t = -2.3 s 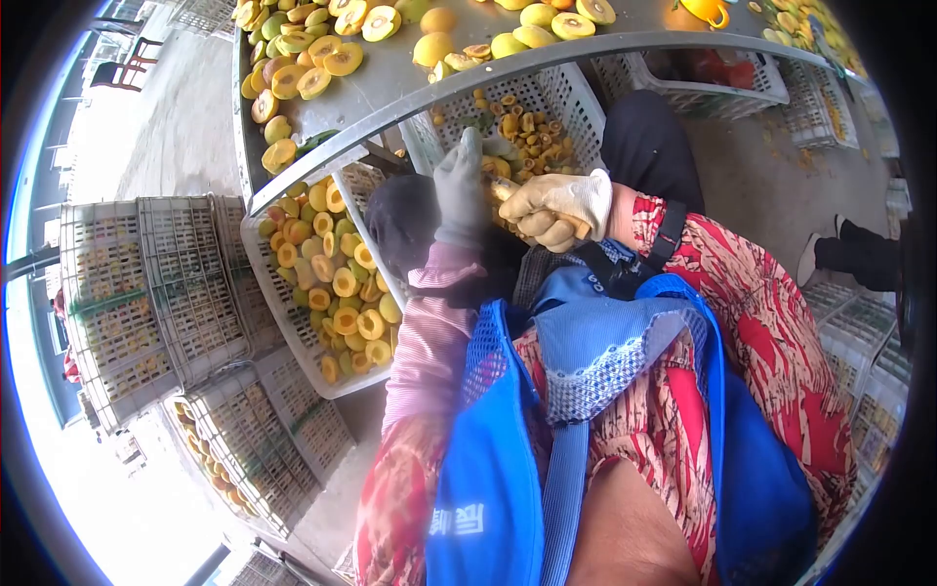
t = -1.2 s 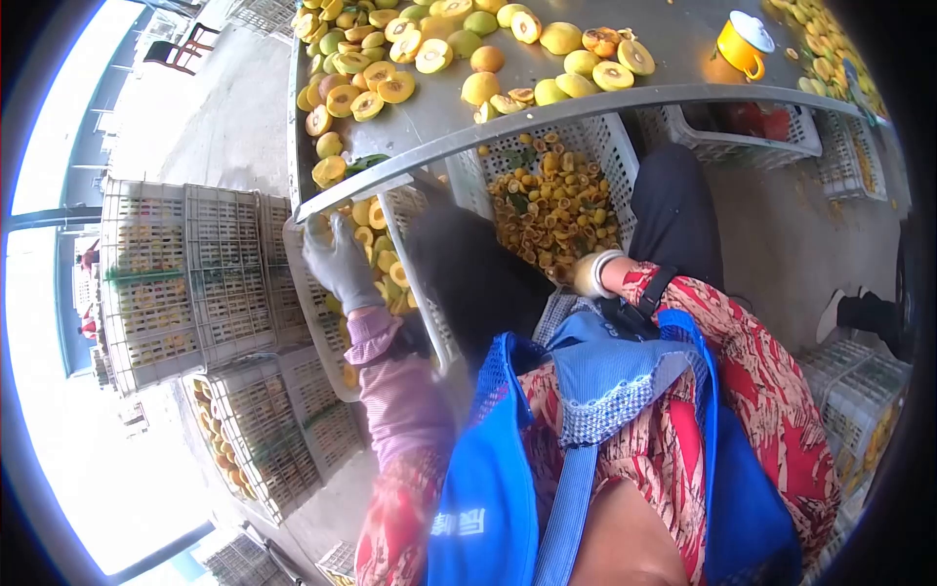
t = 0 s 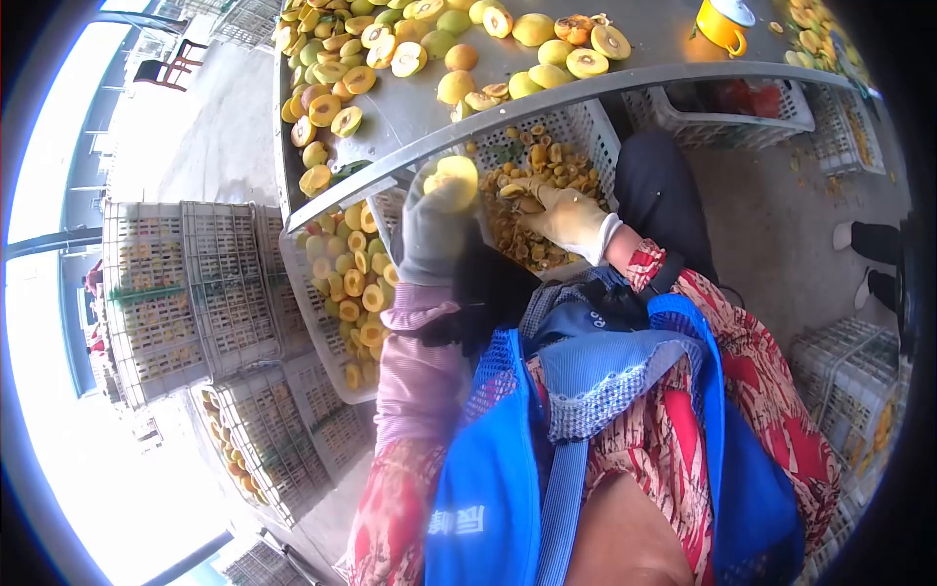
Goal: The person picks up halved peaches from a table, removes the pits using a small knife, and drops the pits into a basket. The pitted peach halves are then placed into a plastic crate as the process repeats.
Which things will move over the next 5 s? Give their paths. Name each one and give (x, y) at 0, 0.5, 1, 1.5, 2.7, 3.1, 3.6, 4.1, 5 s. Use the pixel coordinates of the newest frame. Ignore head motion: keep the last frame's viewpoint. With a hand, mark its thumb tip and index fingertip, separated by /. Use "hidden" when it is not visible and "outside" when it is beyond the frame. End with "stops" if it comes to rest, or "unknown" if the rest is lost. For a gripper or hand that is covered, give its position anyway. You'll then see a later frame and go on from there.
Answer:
small metal pitting knife: (515, 188) (546, 191) (513, 169) (494, 195) (500, 213) (502, 204) (524, 206) (522, 188) (487, 201)
yellow peach half: (454, 179) (472, 192) (487, 183) (481, 193) (495, 201) (498, 196) hidden hidden hidden
large yellow peach half: (455, 86) (455, 86) (455, 86) (455, 86) (455, 86) (455, 86) (455, 86) (447, 81) (468, 188)
left hand: (450, 183)/(449, 163) (469, 187)/(463, 166) (464, 171)/(484, 156) (466, 184)/(476, 171) (475, 176)/(488, 175) (472, 156)/(503, 165) (341, 203)/(329, 205) (455, 70)/(452, 72) (436, 173)/(457, 161)
right hand: (520, 213)/(521, 180) (538, 216)/(543, 188) (498, 184)/(496, 184) (493, 215)/(511, 202) (497, 222)/(516, 240) (516, 205)/(529, 238) (527, 228)/(542, 234) (523, 207)/(526, 211) (485, 219)/(492, 216)

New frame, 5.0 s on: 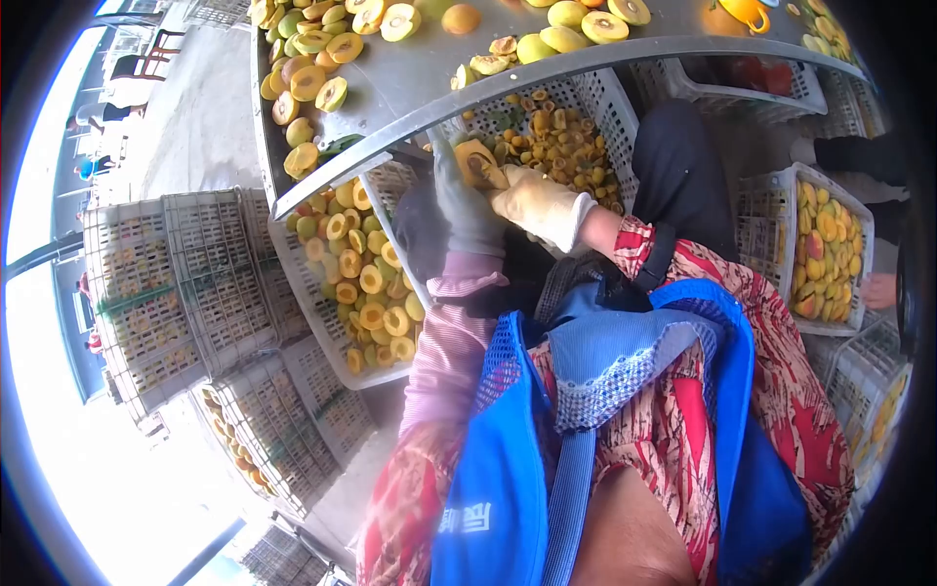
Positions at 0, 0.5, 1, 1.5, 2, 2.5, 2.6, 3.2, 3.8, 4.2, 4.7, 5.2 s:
small metal pitting knife: (493, 176) (500, 172) (498, 174) (500, 174) (503, 174) (505, 175) (507, 176) (512, 179) (515, 181) (518, 176) (514, 186) (516, 155)
large yellow peach half: (473, 163) (479, 162) (479, 159) (509, 158) (486, 162) (485, 168) (487, 168) (490, 171) (496, 172) (506, 158) (501, 173) (496, 161)
left hand: (437, 148)/(459, 133) (455, 148)/(474, 135) (452, 141)/(472, 134) (497, 142)/(518, 133) (492, 144)/(492, 126) (436, 150)/(466, 126) (438, 150)/(465, 125) (461, 149)/(478, 133) (467, 144)/(490, 143) (492, 140)/(503, 128) (492, 153)/(505, 149) (459, 143)/(478, 137)
right hand: (493, 196)/(499, 192) (510, 206)/(513, 194) (497, 185)/(505, 186) (518, 159)/(512, 154) (529, 187)/(510, 173) (509, 198)/(521, 186) (510, 195)/(524, 185) (521, 194)/(530, 185) (510, 197)/(520, 193) (517, 205)/(526, 200) (522, 206)/(528, 201) (529, 173)/(531, 165)

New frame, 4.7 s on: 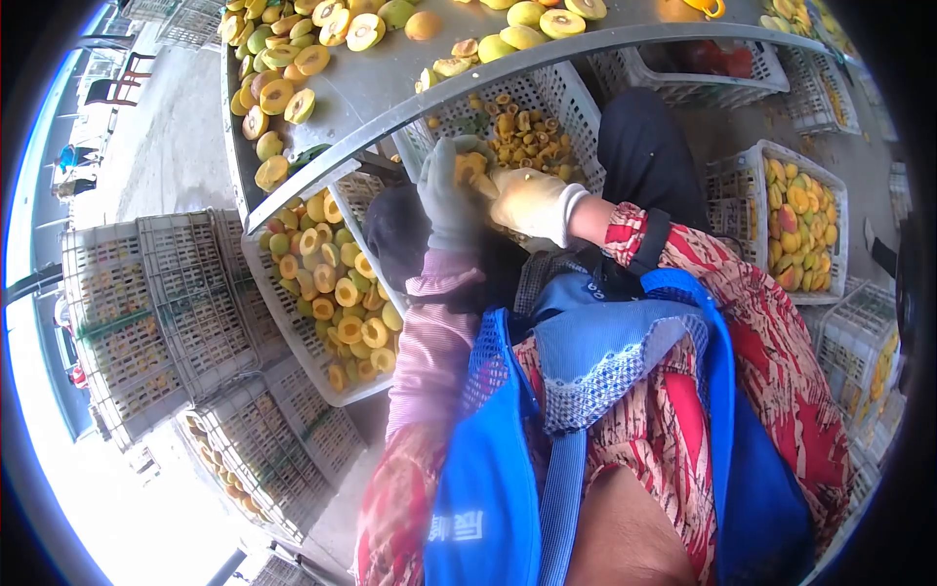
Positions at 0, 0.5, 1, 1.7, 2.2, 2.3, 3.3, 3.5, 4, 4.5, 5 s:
small metal pitting knife: (482, 183) (482, 153) (504, 163) (514, 165) outside outside outside outside (540, 88) (479, 137) (482, 191)
large yellow peach half: (468, 170) (463, 162) (337, 210) hidden hidden hidden hidden hidden hidden hidden hidden
round yellow peach half: hidden hidden outside outside outside (430, 2) hidden hidden hidden hidden hidden
left hand: (458, 150)/(471, 146) (426, 145)/(443, 139) (304, 199)/(307, 183) (471, 157)/(462, 145) (275, 86)/(262, 93) (279, 64)/(260, 67) (319, 65)/(310, 46) (353, 63)/(333, 66) (365, 70)/(366, 54) (454, 145)/(448, 119) (449, 159)/(445, 144)
right hand: (492, 203)/(497, 197) (496, 170)/(497, 162) (514, 189)/(522, 168) (527, 174)/(523, 168) outside (441, 5)/outside outside outside (548, 115)/(552, 100) (480, 160)/(477, 143) (489, 215)/(501, 187)

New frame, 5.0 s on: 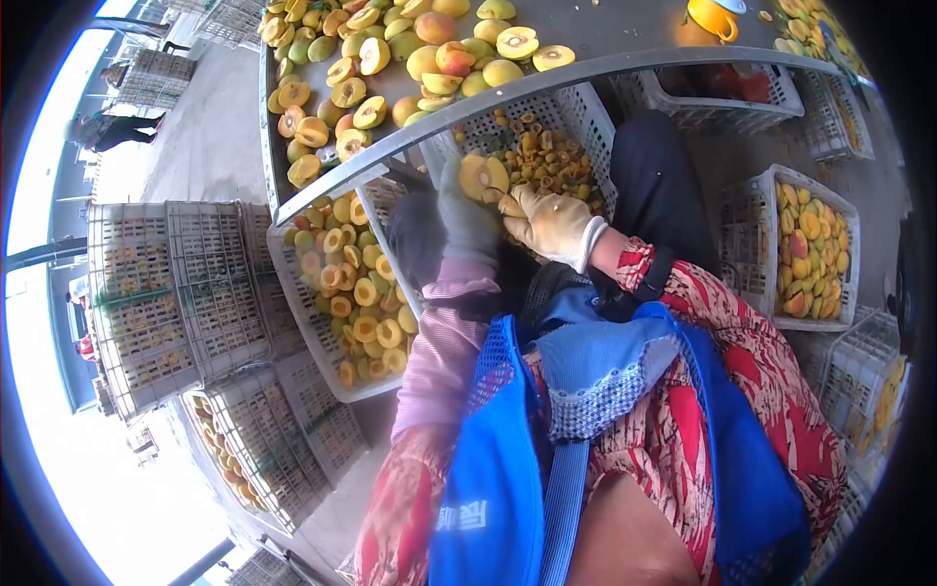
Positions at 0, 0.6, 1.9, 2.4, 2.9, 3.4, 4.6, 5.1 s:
small metal pitting knife: (502, 201) (502, 188) (504, 160) (502, 174) (499, 189) (496, 182) (504, 190) (509, 194)
left hand: (473, 168)/(471, 155) (446, 160)/(483, 148) (523, 184)/(509, 168) (479, 164)/(468, 150) (435, 166)/(459, 152) (441, 164)/(466, 150) (456, 163)/(467, 155) (473, 160)/(477, 157)
right hand: (508, 223)/(520, 198) (499, 211)/(512, 196) (508, 178)/(504, 161) (499, 179)/(493, 188) (500, 206)/(516, 194) (493, 197)/(514, 191) (504, 208)/(513, 200) (516, 230)/(512, 211)

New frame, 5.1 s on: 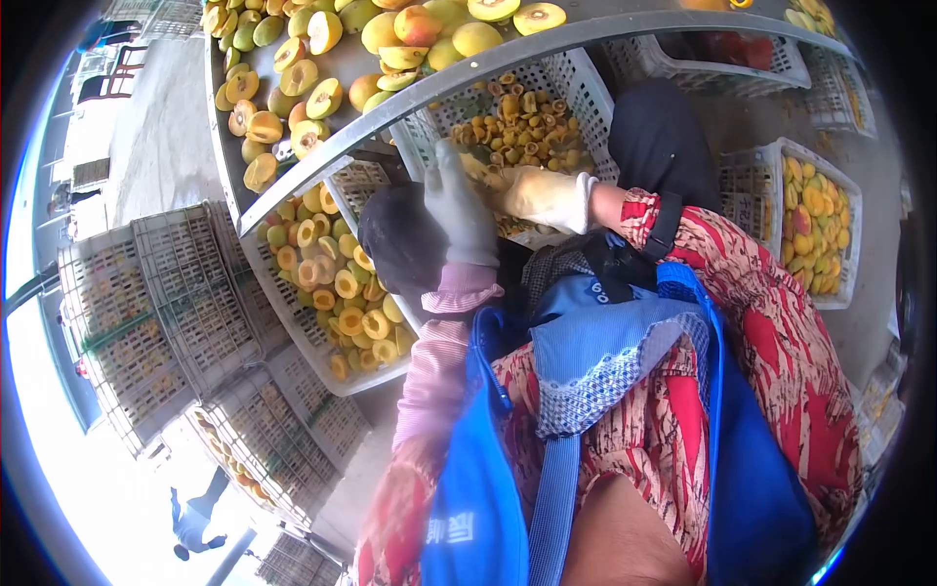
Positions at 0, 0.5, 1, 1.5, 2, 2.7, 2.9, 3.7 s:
small metal pitting knife: (490, 179) (498, 207) (522, 216) (521, 212) (522, 182) (511, 99) (484, 123) (473, 177)
yellow peach half: (471, 170) (487, 187) (511, 190) (513, 179) (367, 207) hidden hidden hidden
orange-yellow peach half: (366, 91) (366, 91) (366, 91) (366, 91) (366, 91) (404, 63) (451, 136) (455, 164)
left hand: (446, 148)/(450, 140) (472, 164)/(486, 168) (503, 173)/(515, 173) (496, 157)/(508, 156) (310, 204)/(330, 179) (437, 69)/(389, 26) (473, 160)/(439, 106) (412, 150)/(431, 133)
right hand: (501, 221)/(495, 197) (508, 233)/(529, 232) (530, 241)/(553, 241) (528, 232)/(548, 240) (532, 209)/(533, 187) (512, 122)/(497, 126) (480, 138)/(465, 133) (479, 213)/(483, 191)

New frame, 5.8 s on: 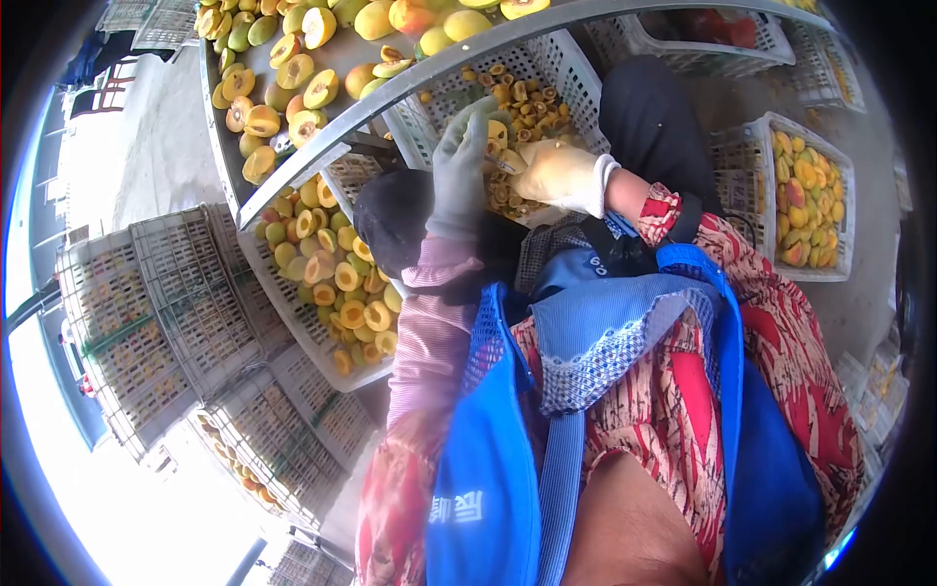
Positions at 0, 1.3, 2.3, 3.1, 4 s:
small metal pitting knife: (508, 161) (509, 184) (477, 125) (473, 162) (484, 164)
yellow peach half: (307, 127) hidden (448, 152) (453, 152) (461, 153)
left hand: (470, 116)/(489, 104) (329, 97)/(306, 84) (397, 142)/(433, 119) (409, 139)/(428, 125) (422, 133)/(457, 132)
right hand: (524, 189)/(521, 181) (533, 205)/(516, 190) (472, 161)/(488, 141) (484, 181)/(487, 168) (493, 180)/(498, 176)

